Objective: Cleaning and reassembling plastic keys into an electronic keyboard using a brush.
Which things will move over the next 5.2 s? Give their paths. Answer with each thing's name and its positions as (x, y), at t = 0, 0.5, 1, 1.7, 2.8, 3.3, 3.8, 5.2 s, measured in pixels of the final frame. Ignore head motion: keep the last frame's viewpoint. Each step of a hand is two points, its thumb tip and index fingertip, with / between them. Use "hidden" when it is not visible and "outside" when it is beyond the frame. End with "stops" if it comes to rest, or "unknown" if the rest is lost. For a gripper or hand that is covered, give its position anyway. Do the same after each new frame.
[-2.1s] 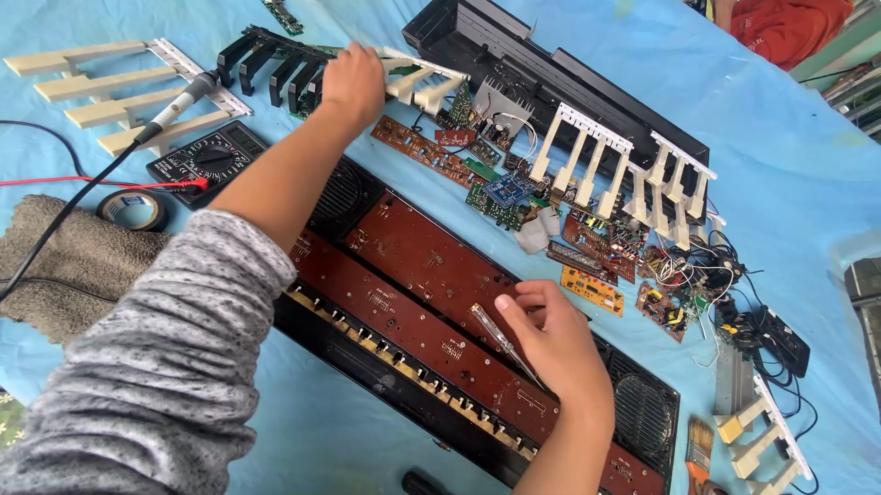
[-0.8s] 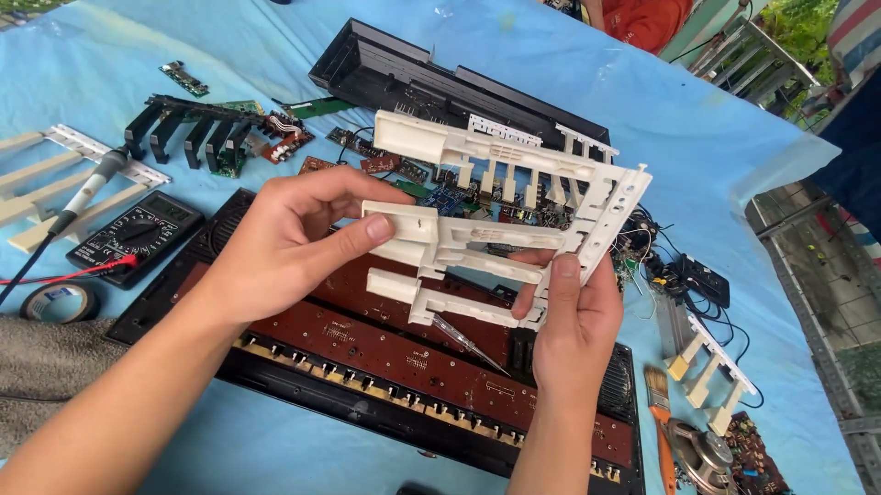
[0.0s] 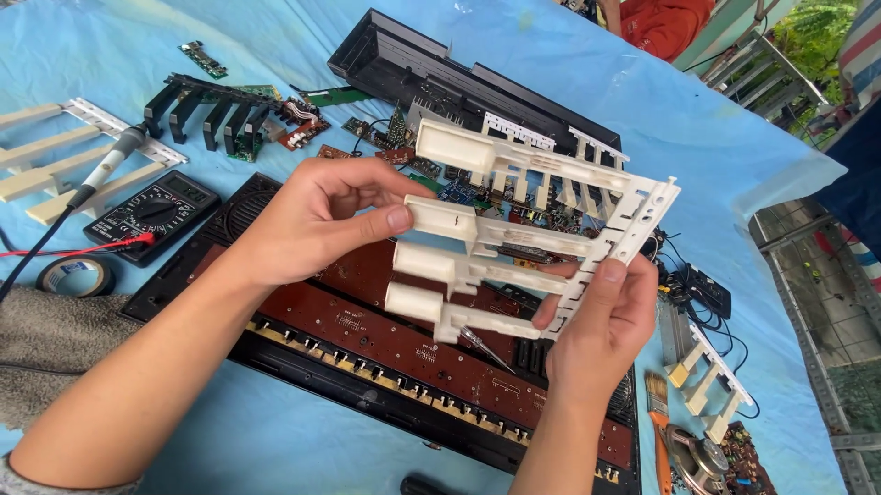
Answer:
white plastic four-key section: (523, 231) (529, 230) (503, 219) (511, 216) hidden hidden (471, 253) (431, 234)
orange-handled paintbrush: (659, 432) (659, 432) (659, 432) (659, 432) (659, 432) (659, 432) (661, 425) (506, 223)
left hand: (409, 216)/(431, 202) (367, 163)/(423, 156) (446, 262)/(463, 232) (443, 241)/(479, 225) unknown
right hand: (615, 266)/(601, 263) (619, 264)/(605, 264) (577, 249)/(561, 251) (576, 255)/(573, 224) (644, 289)/(670, 256) (612, 470)/(602, 470) (661, 472)/(673, 490) (592, 271)/(576, 245)

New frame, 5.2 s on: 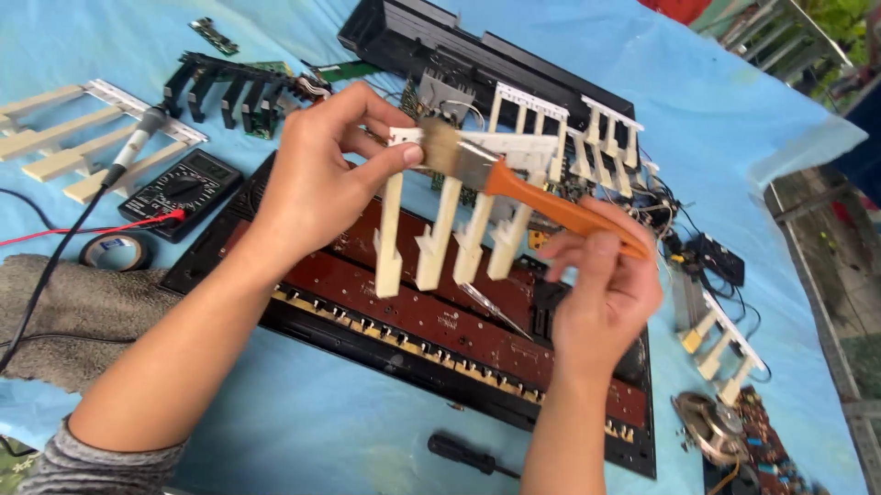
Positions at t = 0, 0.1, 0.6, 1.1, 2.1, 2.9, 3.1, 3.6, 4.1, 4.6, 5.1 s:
white plastic four-key section: (458, 206) (455, 203) (462, 195) (469, 204) (472, 173) (463, 158) (465, 174) (462, 180) (465, 180) (456, 175) (447, 169)
orange-handled paintbrush: (530, 194) (593, 192) (598, 191) (578, 212) (582, 222) (520, 230) (522, 225) (535, 252) (560, 229) (497, 268) (499, 253)
left hand: (418, 154)/(402, 139) (415, 146)/(404, 133) (422, 148)/(415, 134) (422, 154)/(418, 137) (405, 128)/(398, 109) (391, 110)/(381, 92) (401, 119)/(393, 98) (409, 127)/(404, 108) (412, 132)/(407, 112) (401, 122)/(396, 103) (392, 113)/(383, 94)
right hand: (617, 238)/(601, 214) (648, 238)/(639, 215) (658, 245)/(654, 215) (614, 252)/(616, 230) (631, 251)/(617, 229) (552, 271)/(537, 249) (555, 275)/(544, 250) (589, 271)/(571, 252) (597, 266)/(582, 249) (514, 289)/(507, 270) (511, 287)/(507, 267)

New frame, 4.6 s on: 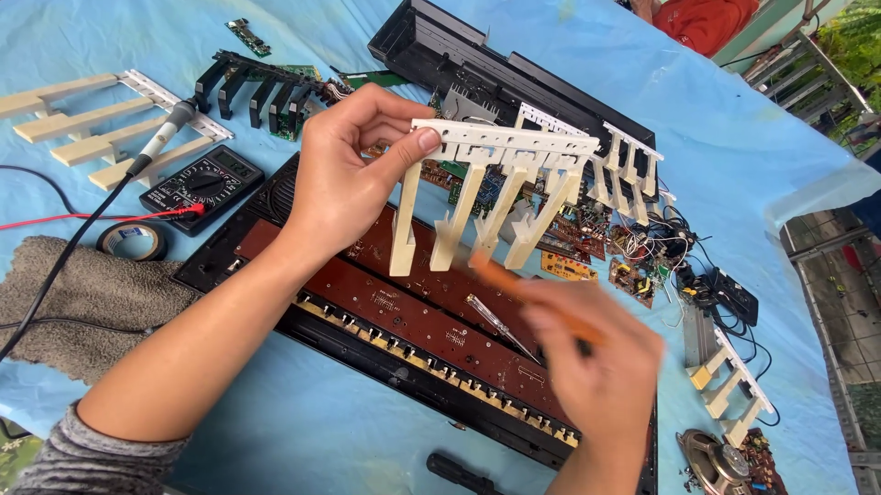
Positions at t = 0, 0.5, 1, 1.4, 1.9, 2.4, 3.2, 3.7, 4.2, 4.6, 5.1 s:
white plastic four-key section: (486, 193) (477, 186) (480, 188) (483, 186) (488, 201) (491, 207) (485, 206) (475, 180) (484, 175) (499, 209) (498, 207)
orange-handled paintbrush: (520, 289) (524, 274) (507, 285) (549, 264) (544, 263) (561, 268) (543, 279) (520, 280) (511, 284) (493, 277) (498, 285)
left hand: (436, 136)/(433, 116) (427, 126)/(420, 106) (428, 126)/(423, 105) (431, 127)/(422, 107) (440, 138)/(436, 118) (449, 151)/(445, 135) (449, 149)/(445, 132) (425, 118)/(416, 100) (420, 116)/(413, 98) (441, 151)/(439, 149) (443, 150)/(442, 146)
right hand: (536, 312)/(530, 291) (534, 310)/(531, 289) (533, 301)/(526, 284) (562, 286)/(551, 269) (589, 289)/(577, 270) (605, 287)/(592, 269) (590, 289)/(580, 274) (557, 296)/(547, 278) (542, 292)/(533, 279) (532, 289)/(522, 274) (542, 286)/(527, 276)

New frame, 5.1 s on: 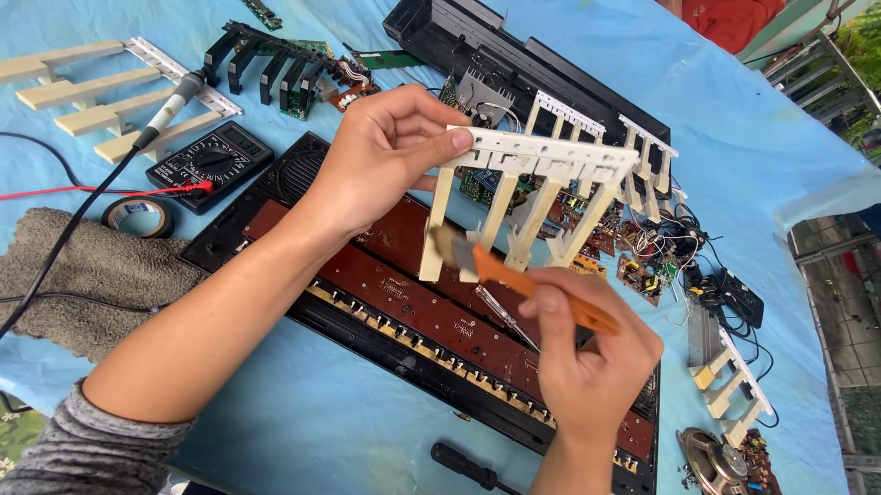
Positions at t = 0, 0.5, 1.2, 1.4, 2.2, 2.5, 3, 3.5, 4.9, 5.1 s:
white plastic four-key section: (520, 199) (518, 174) (510, 172) (509, 175) (511, 198) (501, 207) (494, 189) (486, 194) (490, 166) (485, 159)
orange-handled paintbrush: (518, 281) (529, 275) (571, 281) (572, 277) (612, 262) (585, 259) (602, 270) (586, 278) (596, 287) (608, 285)
left hand: (466, 137)/(465, 133) (450, 109)/(447, 103) (445, 99)/(442, 90) (446, 105)/(442, 95) (466, 138)/(464, 128) (459, 138)/(467, 129) (445, 108)/(447, 93) (449, 110)/(450, 97) (431, 82)/(428, 72) (423, 74)/(419, 66)
right hand: (565, 283)/(547, 273) (557, 291)/(544, 277) (600, 292)/(587, 277) (597, 290)/(583, 276) (651, 293)/(637, 272) (613, 289)/(588, 287) (642, 297)/(622, 276) (632, 293)/(614, 273) (623, 294)/(612, 281) (640, 289)/(631, 276)

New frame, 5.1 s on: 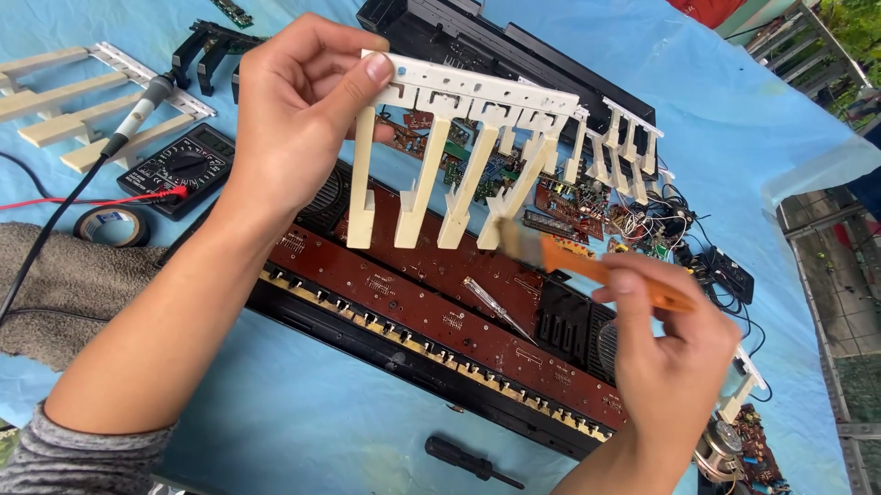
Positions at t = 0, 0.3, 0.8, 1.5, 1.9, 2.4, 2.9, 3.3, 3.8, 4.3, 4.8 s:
white plastic four-key section: (457, 147) (455, 146) (461, 158) (455, 179) (461, 174) (461, 181) (475, 181) (490, 176) (499, 187) stops
orange-handled paintbrush: (589, 268) (590, 268) (630, 252) (661, 250) (667, 251) (659, 258) (651, 246) (688, 244) (656, 247) (620, 228) (647, 247)
left hand: (386, 63)/(383, 55) (381, 58)/(381, 50) (391, 77)/(391, 64) (417, 104)/(417, 93) (408, 92)/(411, 83) (411, 94)/(414, 84) (424, 107)/(426, 95) (433, 116)/(434, 102) (448, 133)/(446, 123) (447, 131)/(447, 122) (450, 135)/(452, 128)
right hand: (620, 270)/(611, 258) (611, 274)/(600, 262) (670, 271)/(656, 256) (700, 281)/(680, 261) (726, 282)/(709, 261) (729, 290)/(707, 267) (706, 276)/(692, 254) (739, 283)/(720, 259) (716, 273)/(690, 256) (669, 265)/(671, 239) (706, 271)/(678, 250)

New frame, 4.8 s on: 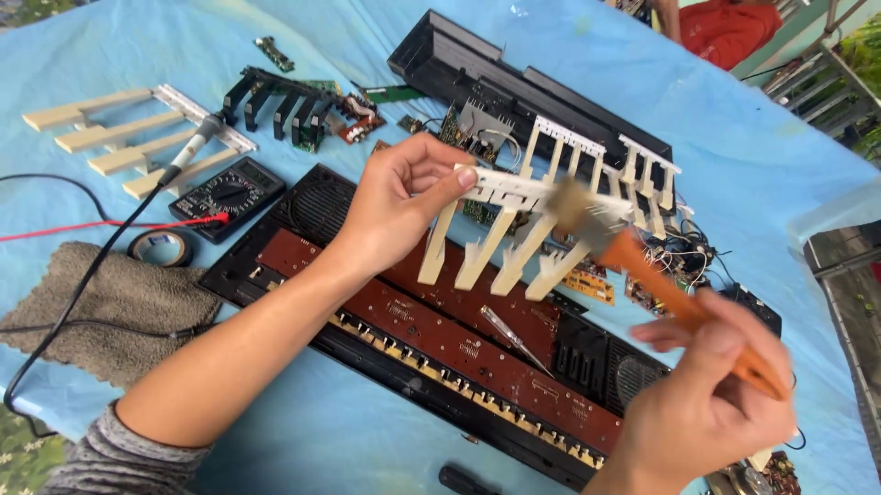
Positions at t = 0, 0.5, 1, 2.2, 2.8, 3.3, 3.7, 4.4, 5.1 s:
white plastic four-key section: (516, 230) (487, 241) (465, 244) (472, 247) (461, 240) (452, 231) (456, 236) (501, 260) (587, 325)
orange-handled paintbrush: (661, 286) (585, 260) (598, 255) (573, 254) (676, 299) (756, 471) (706, 461) (709, 471) (709, 471)
left hand: (472, 178)/(474, 171) (468, 181)/(467, 177) (462, 197)/(454, 198) (449, 197)/(459, 196) (418, 185)/(426, 170) (412, 173)/(415, 166) (415, 175)/(427, 165) (477, 195)/(464, 197) (547, 329)/(550, 249)
right hand: (718, 312)/(691, 291) (644, 282)/(628, 266) (637, 267)/(623, 257) (615, 262)/(600, 253) (715, 379)/(702, 338) outside/(782, 490) (725, 493)/outside (646, 380)/(689, 360) (584, 386)/(579, 384)

